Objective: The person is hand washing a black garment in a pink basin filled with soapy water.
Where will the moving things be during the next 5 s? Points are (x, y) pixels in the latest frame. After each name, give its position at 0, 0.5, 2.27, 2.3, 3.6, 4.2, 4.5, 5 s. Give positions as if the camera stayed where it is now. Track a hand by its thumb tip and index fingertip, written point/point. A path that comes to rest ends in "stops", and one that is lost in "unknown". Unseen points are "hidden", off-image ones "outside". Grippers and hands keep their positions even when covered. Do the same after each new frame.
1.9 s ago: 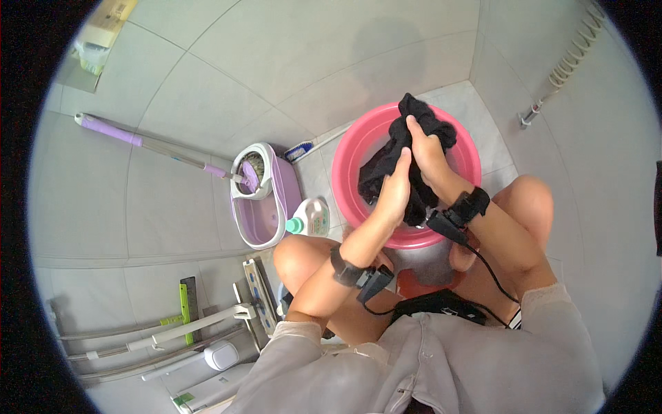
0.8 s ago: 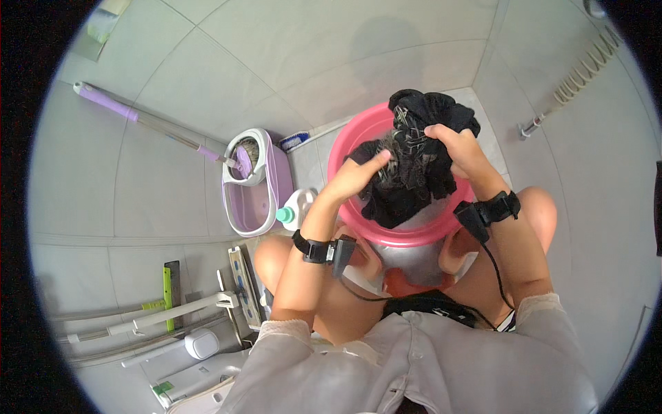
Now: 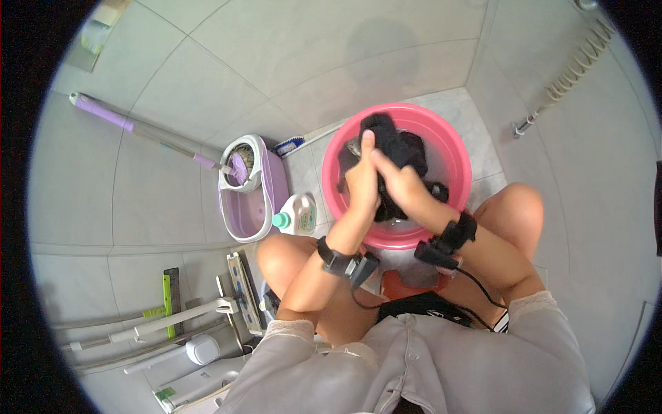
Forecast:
left hand: (371, 139)/(377, 145) (355, 114)/(360, 128) (371, 126)/(376, 123) (373, 126)/(378, 122) (373, 138)/(375, 138) (403, 144)/(394, 141) (393, 141)/(387, 139) (390, 154)/(386, 147)
right hand: (378, 152)/(374, 157) (387, 136)/(386, 150) (386, 134)/(372, 153) (387, 133)/(373, 156) (381, 139)/(385, 131) (396, 156)/(393, 153) (393, 173)/(386, 171) (391, 139)/(379, 142)

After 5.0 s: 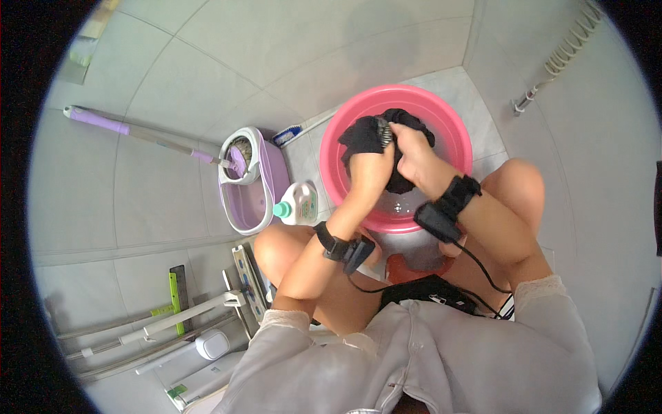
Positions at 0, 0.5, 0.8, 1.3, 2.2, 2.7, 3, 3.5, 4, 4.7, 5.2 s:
black garment: (387, 143) (388, 144) (392, 141) (391, 141) (382, 138) (374, 132) (370, 128) (365, 142) (365, 141) (381, 126) (385, 135)
left hand: (385, 136)/(381, 128) (389, 136)/(385, 130) (395, 138)/(391, 128) (407, 137)/(401, 127) (340, 113)/(346, 113) (341, 118)/(326, 113) (329, 114)/(335, 111) (329, 124)/(340, 116) (338, 114)/(345, 108) (361, 131)/(355, 128) (377, 127)/(378, 132)
right hand: (385, 120)/(373, 124) (384, 113)/(370, 123) (396, 113)/(379, 120) (397, 110)/(381, 114) (401, 89)/(387, 96) (395, 100)/(387, 107) (403, 88)/(386, 95) (396, 104)/(377, 107) (390, 110)/(364, 118) (369, 126)/(361, 138) (383, 122)/(370, 134)

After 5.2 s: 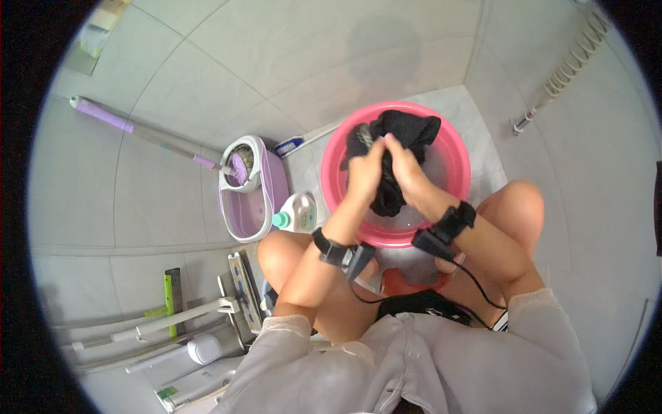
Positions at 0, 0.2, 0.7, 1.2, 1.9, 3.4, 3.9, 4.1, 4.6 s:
black garment: (389, 150) (385, 162) (386, 160) (383, 156) (376, 147) (385, 167) (374, 151) (376, 153) (399, 158)
left hand: (381, 142)/(382, 147) (399, 151)/(388, 140) (397, 148)/(394, 144) (392, 151)/(389, 146) (324, 121)/(338, 117) (386, 157)/(389, 153) (333, 142)/(337, 135) (337, 124)/(344, 122) (355, 149)/(370, 143)
right hand: (388, 138)/(374, 149) (400, 123)/(381, 136) (398, 120)/(383, 133) (394, 131)/(385, 142) (410, 126)/(390, 123) (387, 129)/(380, 150) (418, 113)/(405, 113) (405, 124)/(387, 127) (422, 132)/(407, 126)

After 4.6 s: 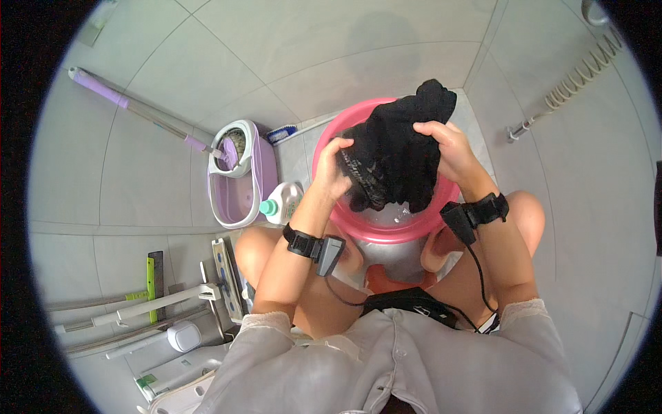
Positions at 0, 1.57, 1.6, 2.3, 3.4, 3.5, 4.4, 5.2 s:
black garment: (395, 150) (348, 182) (353, 179) (361, 180) (352, 189) (354, 187) (353, 189) (347, 187)
blue detergent bottle: hidden (474, 219) (477, 220) (497, 170) (372, 84) (374, 74) (350, 87) (372, 104)
left hand: (352, 138)/(367, 134) (293, 171)/(304, 149) (296, 170)/(307, 148) (320, 176)/(339, 161) (338, 179)/(356, 162) (339, 179)/(357, 163) (336, 179)/(354, 153) (321, 170)/(334, 148)
right hand: (420, 126)/(405, 118) (483, 225)/(472, 227) (484, 222)/(474, 221) (503, 168)/(496, 163) (348, 126)/(382, 80) (346, 120)/(381, 73) (324, 136)/(348, 87) (347, 141)/(368, 105)

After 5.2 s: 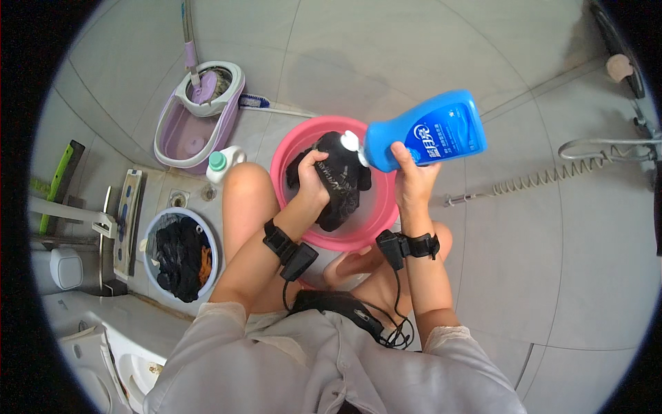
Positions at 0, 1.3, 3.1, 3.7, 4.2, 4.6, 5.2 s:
black garment: (335, 178) (345, 179) (336, 169) (348, 173) (350, 174) (348, 174) (359, 175)
blue detergent bottle: (426, 132) (420, 237) hidden hidden hidden hidden hidden
left hand: (323, 152)/(342, 141) (336, 163)/(345, 161) (344, 163)/(353, 149) (334, 160)/(356, 148) (325, 148)/(348, 136) (344, 161)/(357, 154) (356, 175)/(359, 152)
right hand: (397, 144)/(414, 130) (423, 236)/(421, 228) (361, 146)/(360, 126) (380, 185)/(372, 177) (363, 197)/(361, 185) (393, 178)/(373, 160) (411, 178)/(408, 167)

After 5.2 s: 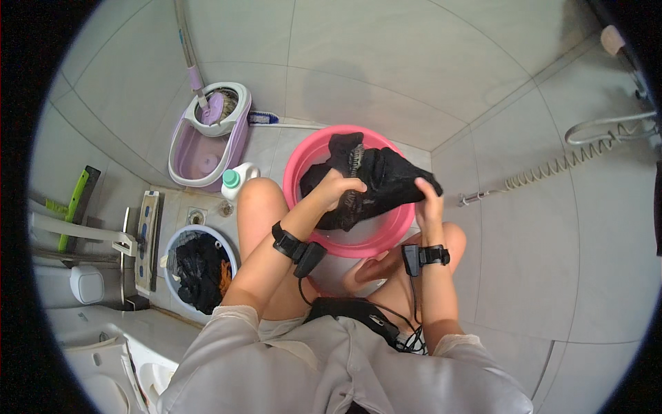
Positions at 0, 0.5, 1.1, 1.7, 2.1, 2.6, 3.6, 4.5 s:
black garment: (367, 182) (356, 196) (380, 163) (369, 188) (348, 178) (339, 177) (332, 175) (349, 180)
left hand: (363, 182)/(365, 160) (366, 188)/(373, 173) (308, 119)/(342, 120) (358, 159)/(364, 162) (367, 170)/(374, 168) (362, 158)/(368, 164) (356, 163)/(364, 168) (376, 179)/(381, 182)
right hand: (419, 181)/(415, 170) (390, 193)/(370, 192) (479, 145)/(461, 135) (403, 170)/(407, 155) (367, 176)/(370, 164) (368, 167)/(364, 178) (362, 177)/(362, 184) (386, 158)/(381, 168)

